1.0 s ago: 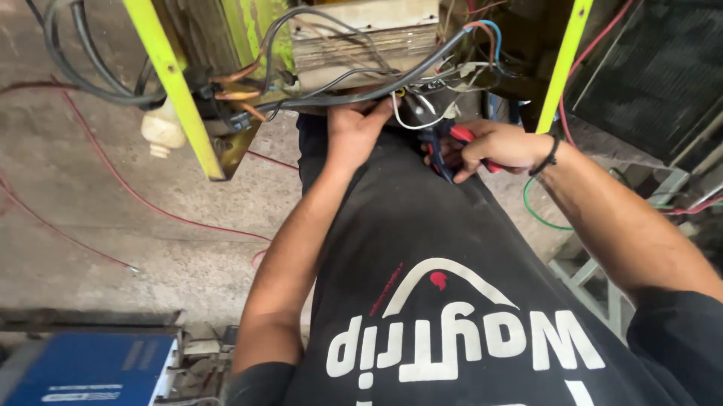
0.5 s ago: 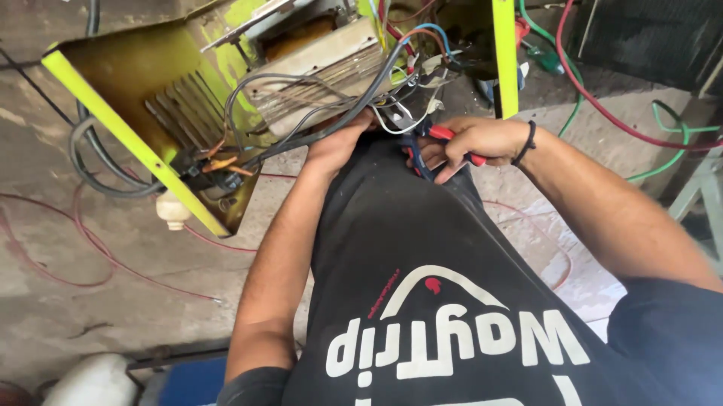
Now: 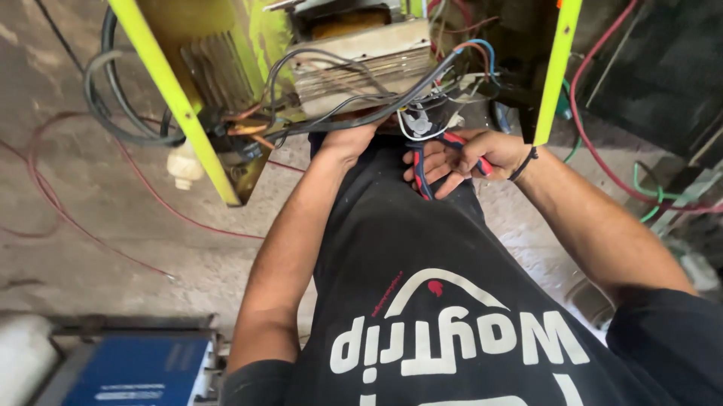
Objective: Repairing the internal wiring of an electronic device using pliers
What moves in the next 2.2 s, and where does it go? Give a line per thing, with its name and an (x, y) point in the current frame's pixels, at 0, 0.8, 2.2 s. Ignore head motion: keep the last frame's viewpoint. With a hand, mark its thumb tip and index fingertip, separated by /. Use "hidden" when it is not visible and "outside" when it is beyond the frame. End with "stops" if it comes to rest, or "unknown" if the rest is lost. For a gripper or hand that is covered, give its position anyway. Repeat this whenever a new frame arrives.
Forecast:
left hand: (402, 107)/(389, 112) (391, 107)/(398, 110) (401, 102)/(406, 94)
right hand: (470, 171)/(411, 166) (462, 178)/(409, 164) (472, 162)/(413, 147)

